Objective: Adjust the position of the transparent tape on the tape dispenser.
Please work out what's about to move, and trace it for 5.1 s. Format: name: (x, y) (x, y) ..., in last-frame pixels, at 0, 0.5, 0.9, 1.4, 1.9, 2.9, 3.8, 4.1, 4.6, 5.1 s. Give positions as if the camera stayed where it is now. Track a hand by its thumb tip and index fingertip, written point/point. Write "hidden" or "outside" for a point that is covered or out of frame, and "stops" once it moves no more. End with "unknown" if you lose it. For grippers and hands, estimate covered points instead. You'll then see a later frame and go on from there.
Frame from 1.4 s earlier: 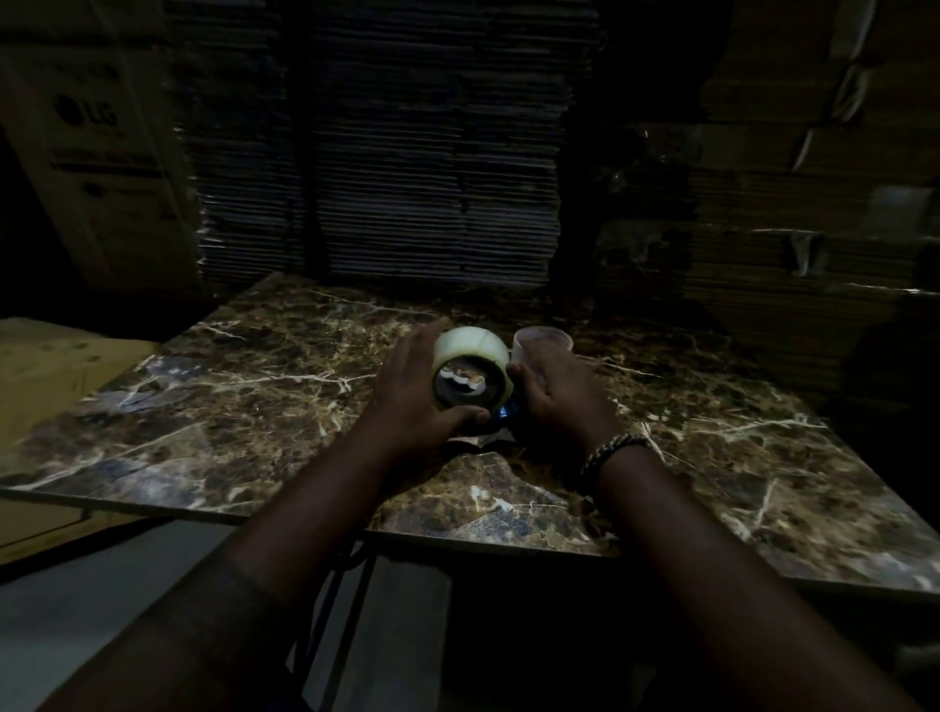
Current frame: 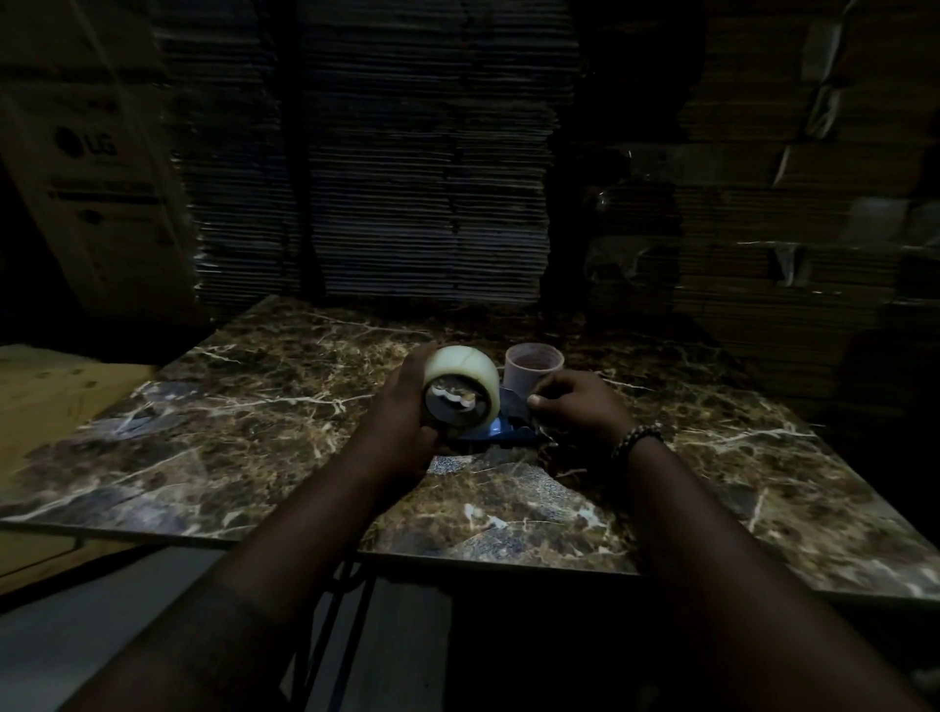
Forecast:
left hand: (444, 431)/(433, 347) (450, 429)/(434, 344) (443, 430)/(429, 347) (439, 430)/(429, 347) (449, 433)/(429, 344) (448, 440)/(445, 364) (448, 440)/(430, 366) stops
right hand: (530, 404)/(532, 408) (536, 387)/(534, 399) (540, 382)/(530, 392) (539, 383)/(529, 390) (546, 386)/(548, 391) (546, 402)/(548, 414) (546, 417)/(543, 411) (541, 409)/(537, 399) (538, 407)/(531, 392) (526, 401)/(525, 379)

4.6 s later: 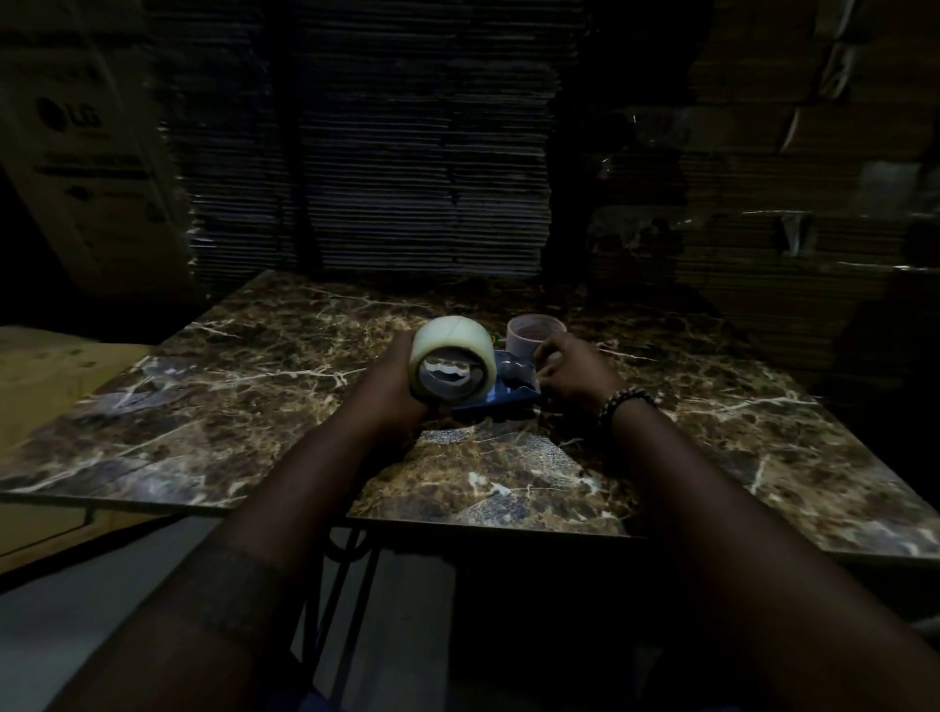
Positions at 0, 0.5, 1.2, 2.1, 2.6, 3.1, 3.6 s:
left hand: (456, 408)/(431, 333) (460, 410)/(431, 337) (449, 405)/(428, 340) (450, 410)/(425, 339) (444, 414)/(418, 333) (459, 407)/(427, 318) (467, 354)/(431, 297)
right hand: (540, 378)/(533, 363) (528, 372)/(527, 349) (552, 385)/(556, 350) (566, 380)/(552, 381) (569, 363)/(571, 375) (570, 374)/(559, 368) (546, 348)/(552, 344)

